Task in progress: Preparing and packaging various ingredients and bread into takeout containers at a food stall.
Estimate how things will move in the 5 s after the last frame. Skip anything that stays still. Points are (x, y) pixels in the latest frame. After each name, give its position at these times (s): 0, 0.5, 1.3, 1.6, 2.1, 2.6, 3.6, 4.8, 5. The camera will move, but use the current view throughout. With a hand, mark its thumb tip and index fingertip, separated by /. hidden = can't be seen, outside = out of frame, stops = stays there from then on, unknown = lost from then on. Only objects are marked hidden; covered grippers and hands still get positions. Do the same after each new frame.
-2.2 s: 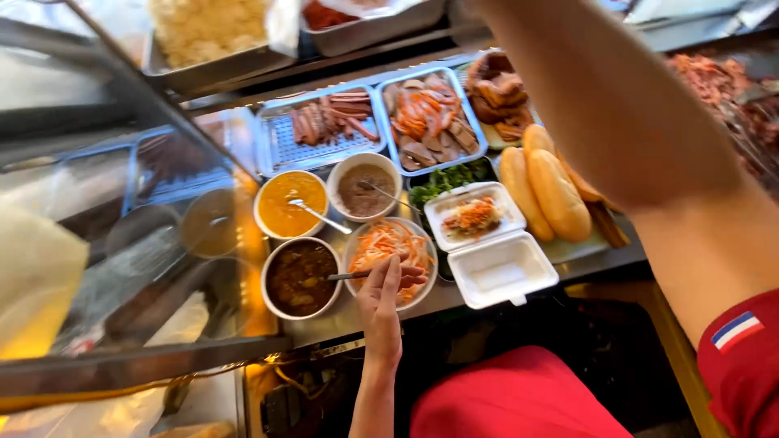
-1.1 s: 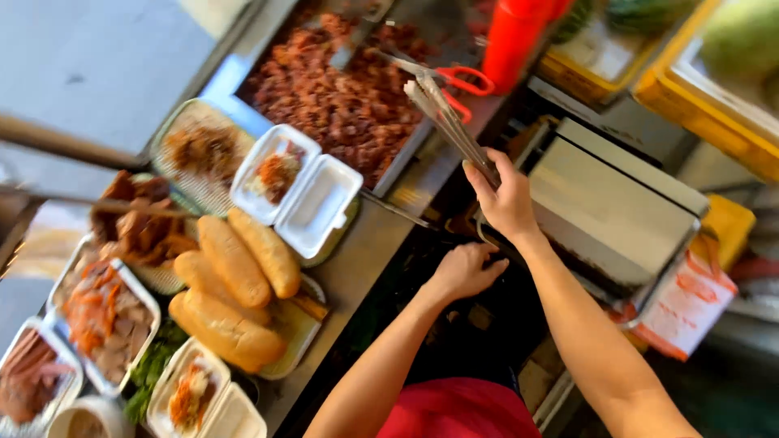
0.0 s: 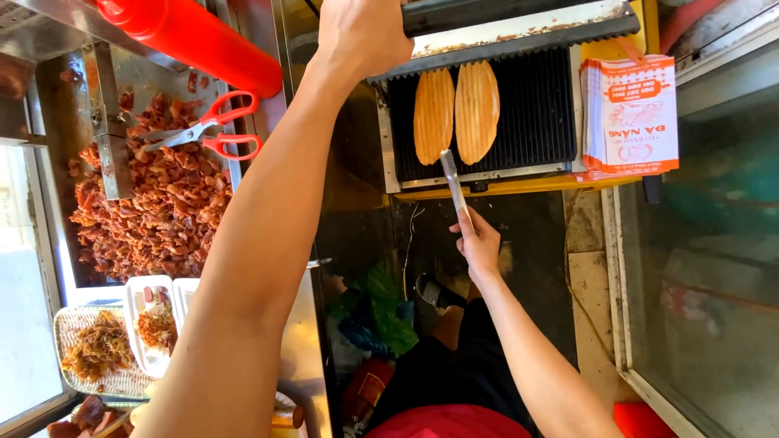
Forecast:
metal tongs: (459, 198) (463, 200) (487, 247) (561, 353) (288, 308) outside outside outside outside
red-handled scissors: (207, 129) (207, 129) (207, 129) (207, 129) (207, 129) (207, 129) (153, 177) (160, 323) (162, 331)
sandwich press lid with handle: (499, 22) (507, 38) (504, 48) (442, 136) (368, 141) stops
flattened grilled baguette: (433, 116) (433, 116) (456, 177) (468, 316) (113, 344) outside outside outside outside
left hand: (402, 41)/(391, 19) (408, 55)/(402, 41) (404, 75)/(397, 62) (396, 243)/(393, 233) (318, 300)/(322, 283) outside outside outside outside
right hand: (463, 214)/(461, 207) (460, 216)/(463, 207) (500, 278)/(497, 260) (604, 376)/(583, 355) (338, 319)/(327, 299) outside (100, 222)/(130, 227) (114, 385)/(139, 376) (122, 395)/(141, 384)

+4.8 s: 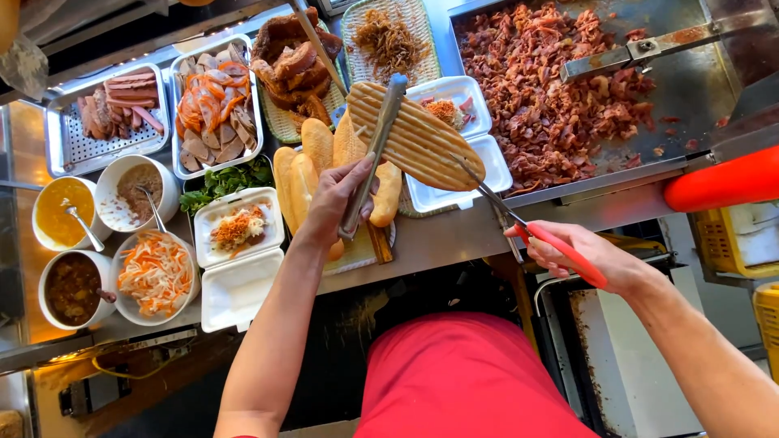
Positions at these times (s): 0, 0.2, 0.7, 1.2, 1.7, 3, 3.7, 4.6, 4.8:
metal tongs: (374, 156) (370, 153) (402, 166) (361, 153) (392, 207) (410, 198) (422, 199) (433, 189) (424, 200)
red-handled scissors: (526, 229) (518, 231) (495, 217) (514, 237) (486, 226) (482, 234) (484, 235) (483, 233) (479, 230)
flattened grilled baguette: (416, 136) (413, 138) (443, 162) (391, 131) (413, 176) (423, 165) (427, 168) (439, 164) (435, 168)
left hand: (362, 161)/(382, 163) (361, 159)/(376, 174) (393, 172)/(407, 184) (366, 155)/(377, 170) (389, 205)/(402, 215) (407, 198)/(419, 205) (417, 198)/(431, 207) (431, 193)/(443, 209) (420, 198)/(434, 209)
right hand: (532, 246)/(508, 239) (524, 254)/(503, 243) (498, 227)/(498, 244) (509, 248)/(489, 248) (489, 226)/(469, 237) (485, 237)/(466, 248) (491, 240)/(468, 252) (488, 238)/(469, 252) (485, 233)/(465, 247)

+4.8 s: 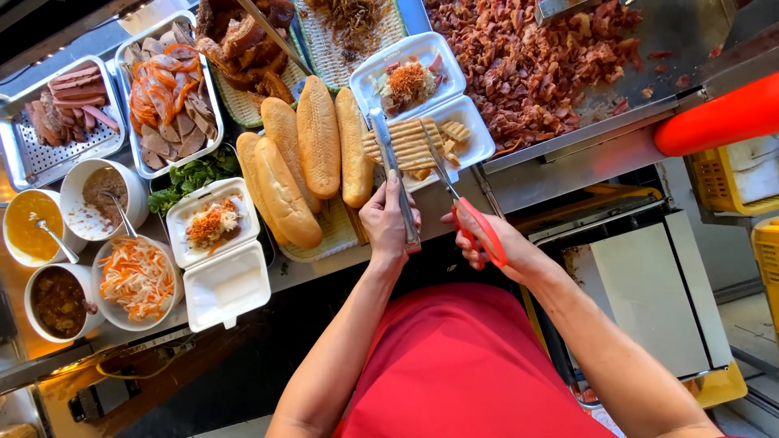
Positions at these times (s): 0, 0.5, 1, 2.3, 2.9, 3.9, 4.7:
metal tongs: (396, 179) (391, 176) (382, 171) (405, 188) (398, 180) (401, 188) (394, 205)
red-handled scissors: (460, 202) (502, 206) (480, 202) (472, 191) (466, 205) (460, 198) (460, 200)
flattened grilled baguette: (404, 144) (412, 154) (419, 164) (430, 150) (417, 142) stops
left hand: (391, 178)/(408, 187) (380, 179)/(395, 187) (375, 173)/(385, 190) (401, 184)/(416, 186) (390, 177)/(407, 178) (393, 182)/(410, 183) (388, 202)/(406, 200)
right hand: (462, 209)/(444, 224) (502, 211)/(483, 226) (479, 218)/(465, 223) (471, 202)/(452, 215) (463, 216)/(450, 229) (456, 210)/(439, 222) (445, 215)/(433, 228)

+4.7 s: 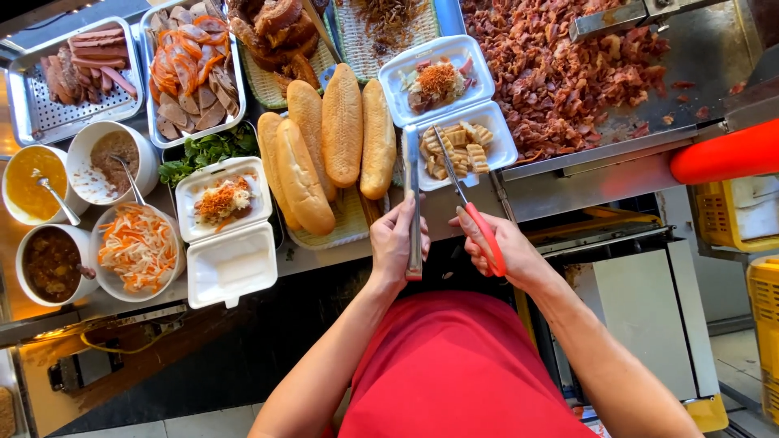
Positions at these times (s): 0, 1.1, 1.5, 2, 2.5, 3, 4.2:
metal tongs: (413, 202) (386, 233) (575, 203) outside outside outside (589, 270)
red-handled scissors: (467, 207) (593, 129) (543, 156) stops
sandwich press lid with handle: (639, 322) (639, 322) (639, 322) (641, 408) outside outside (643, 352)
flattened grilled baguette: (432, 146) (453, 183) stops
flattened grilled baguette: hidden hidden hidden hidden outside outside (634, 155)
left hand: (407, 198)/(424, 198) (392, 225)/(397, 248) (586, 233)/(578, 218) (552, 405)/(562, 386) outside/(758, 425) outside (593, 315)/(596, 311)
right hand: (465, 217)/(449, 229) (589, 163)/(625, 145) (610, 239)/(580, 229) outside outside outside (601, 336)/(590, 318)

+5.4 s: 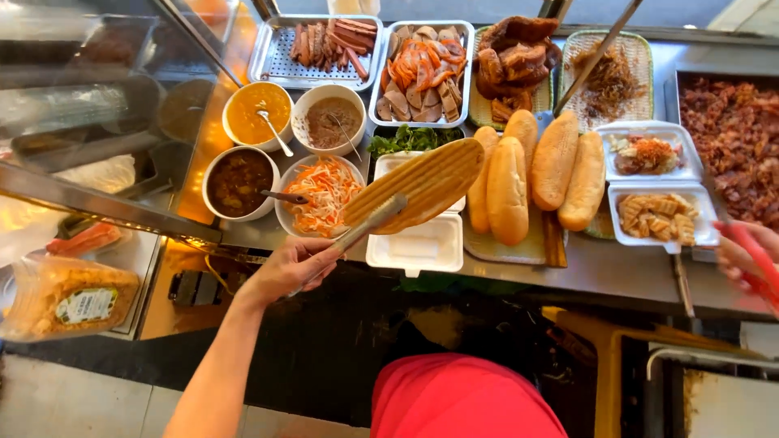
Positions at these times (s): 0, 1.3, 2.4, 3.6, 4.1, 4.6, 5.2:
metal tongs: (349, 238) (325, 194) (324, 201) (307, 197) (340, 202) (295, 197) (363, 266)
red-handled scissors: hidden (516, 280) (490, 277) (492, 281) (459, 266) (484, 280) (473, 287)
flattened grilled baguette: (414, 186) (368, 182) (368, 193) (350, 191) (375, 206) (326, 178) (381, 237)
left hand: (336, 252)/(345, 260) (318, 208)/(331, 219) (311, 209)/(325, 219) (299, 204)/(311, 218) (327, 210)/(327, 235) (301, 205)/(314, 225) (362, 270)/(376, 272)

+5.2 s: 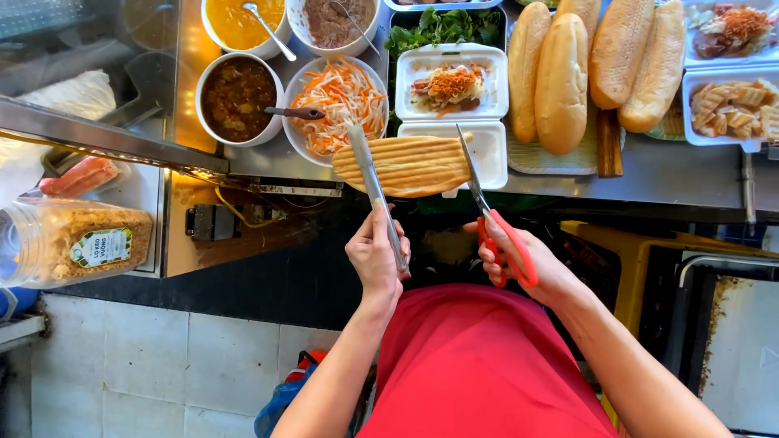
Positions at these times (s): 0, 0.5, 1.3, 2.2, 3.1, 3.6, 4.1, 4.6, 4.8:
metal tongs: (379, 201) (366, 201) (385, 215) (384, 213) (378, 208) (422, 195) (408, 190) (407, 189) (389, 179)
red-handled scissors: (491, 214) (493, 237) (485, 220) (467, 215) (463, 220) (492, 225) (486, 233) (517, 222) (511, 225)
flattened grilled baguette: (402, 167) (389, 163) (410, 175) (398, 172) (387, 165) (436, 155) (413, 146) (432, 164) (430, 167)
left hand: (377, 206)/(393, 207) (367, 207)/(385, 207) (380, 218)/(396, 220) (381, 214)/(396, 219) (378, 209)/(394, 215) (418, 199)/(432, 210) (404, 188)/(419, 199) (397, 197)/(409, 210) (381, 185)/(395, 196)
right hand: (490, 220)/(467, 232) (493, 242)/(471, 250) (485, 225)/(462, 237) (464, 221)/(448, 236) (462, 229)/(448, 244) (491, 234)/(471, 244) (489, 240)/(465, 249) (521, 244)/(503, 240) (515, 242)/(496, 239)

